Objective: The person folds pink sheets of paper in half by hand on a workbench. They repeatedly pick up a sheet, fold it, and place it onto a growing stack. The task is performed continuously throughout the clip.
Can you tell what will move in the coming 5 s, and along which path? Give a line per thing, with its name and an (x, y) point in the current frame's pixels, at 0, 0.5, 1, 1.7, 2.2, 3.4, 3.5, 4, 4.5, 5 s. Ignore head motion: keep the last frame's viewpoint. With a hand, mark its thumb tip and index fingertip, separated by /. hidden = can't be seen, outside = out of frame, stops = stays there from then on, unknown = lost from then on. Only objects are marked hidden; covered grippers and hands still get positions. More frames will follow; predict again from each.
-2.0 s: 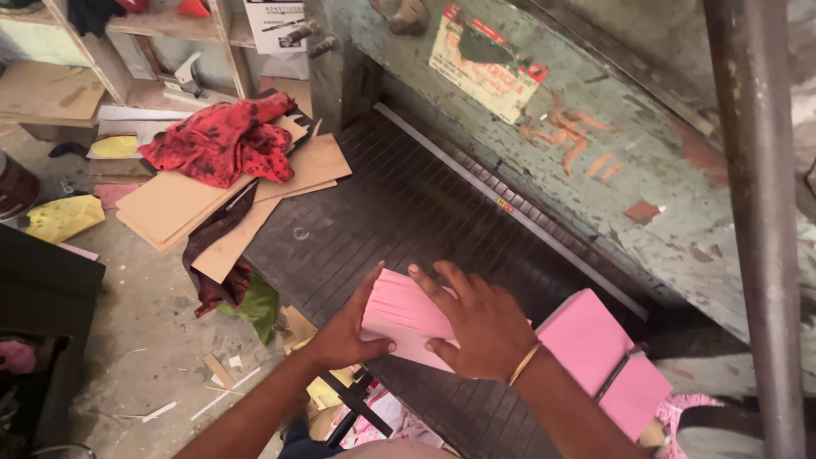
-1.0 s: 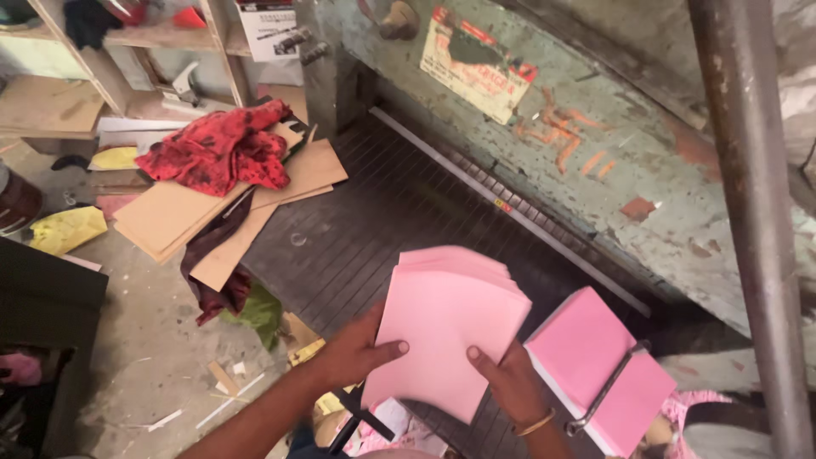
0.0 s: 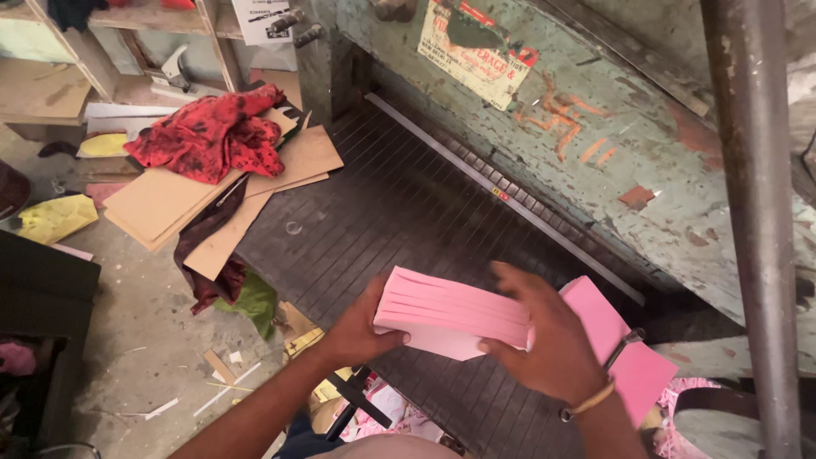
light pink paper stack: (449, 315) (417, 314) (436, 340) (434, 325) (441, 332) (425, 325) (426, 328) (434, 342) (443, 343) (448, 341)
left hand: (406, 337)/(400, 273) (396, 341)/(397, 285) (380, 333)/(386, 302) (389, 340)/(378, 289) (390, 344)/(380, 269) (375, 335)/(378, 336) (378, 335)/(377, 336) (386, 349)/(381, 344) (399, 357)/(391, 353) (400, 358)/(396, 350)
right hand: (480, 349)/(501, 266) (430, 334)/(426, 246) (486, 327)/(491, 305) (465, 363)/(487, 338) (474, 369)/(515, 317) (474, 363)/(468, 355) (473, 359)/(466, 356) (472, 382)/(475, 381) (483, 380)/(502, 371) (484, 377)/(505, 356)

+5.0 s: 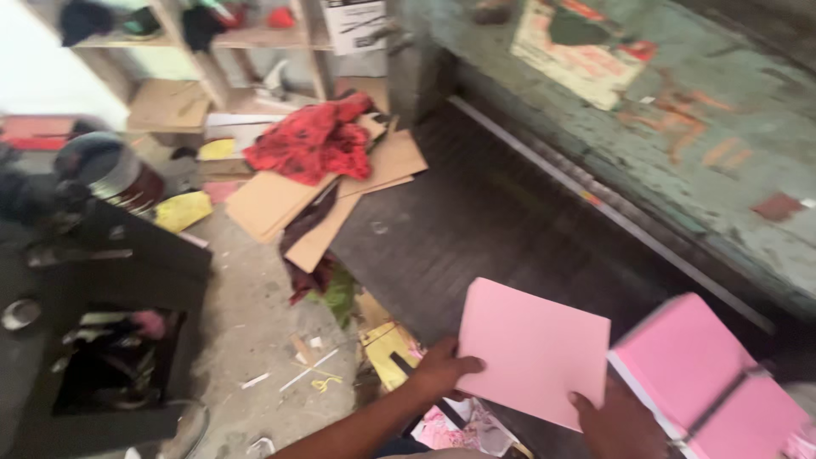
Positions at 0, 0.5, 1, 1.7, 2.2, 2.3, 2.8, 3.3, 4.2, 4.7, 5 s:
light pink paper stack: (533, 352) (538, 357) (663, 388) (632, 379) (748, 419) outside outside (688, 419) (620, 362) (585, 361) (527, 340)
light pink paper stack: hidden hidden (513, 357) (493, 346) (564, 314) (610, 329) (694, 374) (707, 370) stops
bent metal wrench: (717, 405) (717, 405) (717, 405) (717, 405) (717, 405) (717, 405) (717, 405) (716, 453) outside (776, 426) (748, 378)
left hand: (481, 364)/(476, 354) (472, 341)/(477, 349) (477, 359)/(469, 327) (452, 343)/(451, 321) (506, 322)/(509, 298) (553, 328)/(554, 306) (658, 370)/(651, 348) (580, 321)/(591, 355) (574, 345)/(575, 328) (536, 345)/(539, 329) (475, 337)/(479, 319)
right hand: (572, 398)/(599, 378) (594, 408)/(609, 376) outside/(715, 436) (676, 438)/(671, 417) outside outside outside outside outside outside (692, 409)/(707, 406)

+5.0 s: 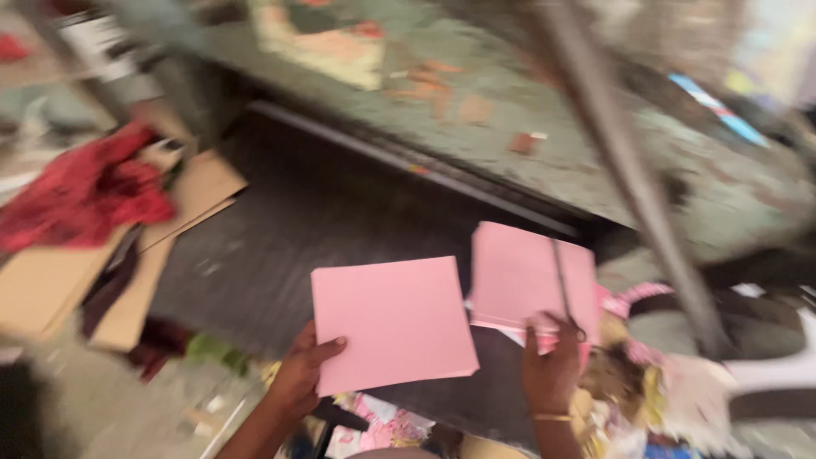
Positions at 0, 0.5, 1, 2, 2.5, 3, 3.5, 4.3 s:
light pink paper stack: (393, 324) (353, 328) (334, 310) (323, 286) (338, 236) (338, 274) (331, 282) (308, 274)
left hand: (342, 344)/(345, 322) (332, 341)/(324, 336) (269, 322)/(268, 279) (268, 277)/(255, 232) (268, 270)/(257, 224) (302, 265)/(299, 243) (280, 290)/(273, 259) (285, 285)/(277, 268)
right hand: (530, 326)/(540, 318) (370, 336)/(383, 311) (383, 329)/(387, 315) (371, 288)/(382, 277) (371, 275)/(382, 262) (366, 274)/(379, 270) (371, 303)/(389, 276) (317, 274)/(316, 236)

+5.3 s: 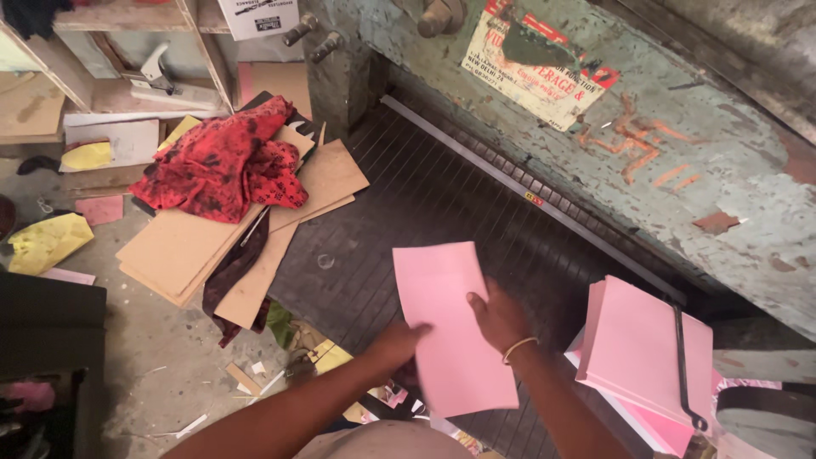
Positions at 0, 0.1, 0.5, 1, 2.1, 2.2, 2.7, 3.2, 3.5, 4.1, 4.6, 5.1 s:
light pink paper stack: (451, 329) (454, 328) (468, 339) (438, 302) (447, 318) (448, 319) (440, 304) (441, 301) (442, 312) (409, 314) (396, 334) (386, 335)
left hand: (425, 332)/(425, 346) (426, 325)/(426, 335) (432, 329)/(425, 337) (450, 329)/(459, 335) (420, 278)/(427, 239) (423, 275)/(433, 237) (427, 238)/(439, 204) (449, 230)/(463, 199) (375, 202)/(395, 234) (401, 283)/(400, 271) (370, 353)/(382, 347) (374, 358)/(419, 358)
right hand: (471, 293)/(478, 281) (467, 300)/(470, 284) (469, 299)/(472, 285) (444, 323)/(417, 278) (435, 342)/(406, 308) (435, 336)/(402, 302) (425, 291)/(415, 263) (430, 258)/(437, 254) (470, 279)/(455, 265) (441, 339)/(503, 307) (523, 319)/(529, 312) (437, 319)/(455, 283)

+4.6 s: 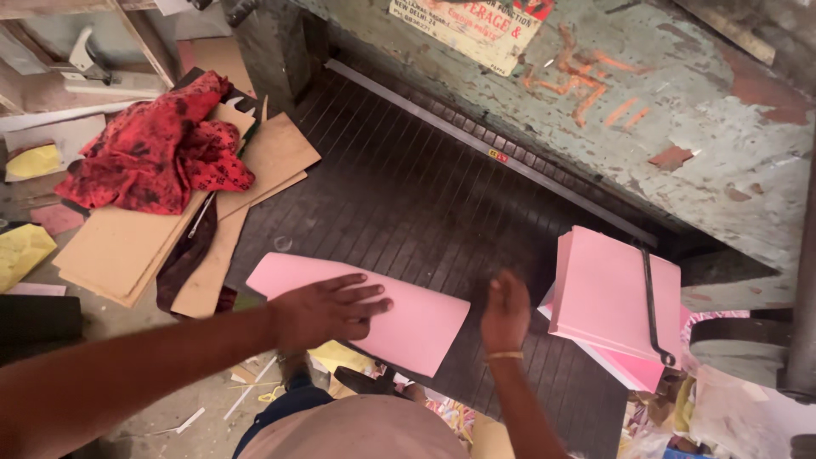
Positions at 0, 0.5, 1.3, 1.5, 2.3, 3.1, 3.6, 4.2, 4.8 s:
light pink paper stack: (363, 310) (354, 313) (376, 294) (375, 294) (381, 268) (418, 253) (424, 245) (415, 294) (420, 299)
left hand: (338, 333)/(350, 325) (343, 337)/(389, 331) (395, 294)/(428, 263) (401, 287)/(427, 257) (399, 235)/(414, 207) (381, 246)/(365, 214) (374, 265)/(368, 243) (384, 303)/(388, 319) (391, 295)/(404, 305)
right hand: (495, 280)/(501, 273) (405, 291)/(422, 253) (430, 252)/(436, 221) (427, 245)/(431, 216) (426, 276)/(431, 246) (455, 251)/(468, 230) (444, 269)/(449, 255) (436, 266)/(445, 255) (432, 269)/(426, 244)

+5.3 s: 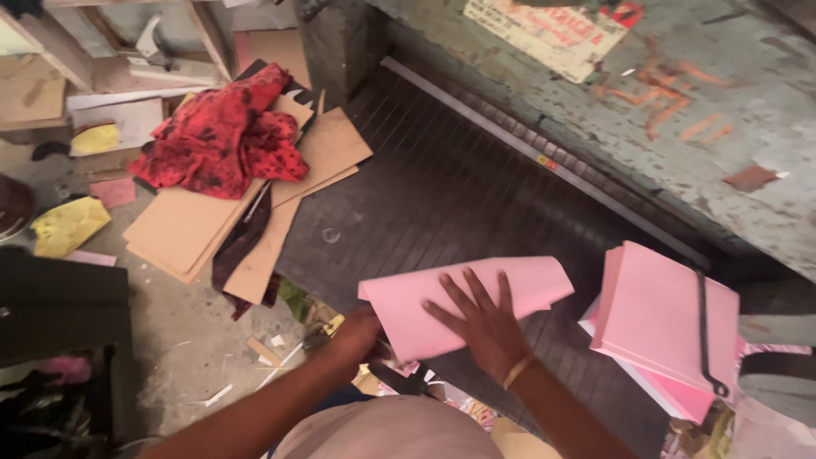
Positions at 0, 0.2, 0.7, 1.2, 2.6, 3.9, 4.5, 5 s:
light pink paper stack: (459, 303) (462, 314) (454, 301) (448, 268) (532, 224) (453, 291) (452, 296) (451, 319)
left hand: (387, 313)/(395, 317) (364, 283)/(367, 283) (416, 256)/(412, 211) (422, 223)/(426, 182) (469, 243)/(468, 214) (413, 301)/(418, 311) (451, 326)/(454, 331) (366, 300)/(369, 299)
right hand: (464, 322)/(423, 297) (452, 344)/(419, 320) (451, 325)/(412, 295) (421, 272)/(409, 250) (551, 259)/(559, 226) (494, 285)/(500, 277) (474, 276)/(460, 251) (466, 348)/(427, 322)

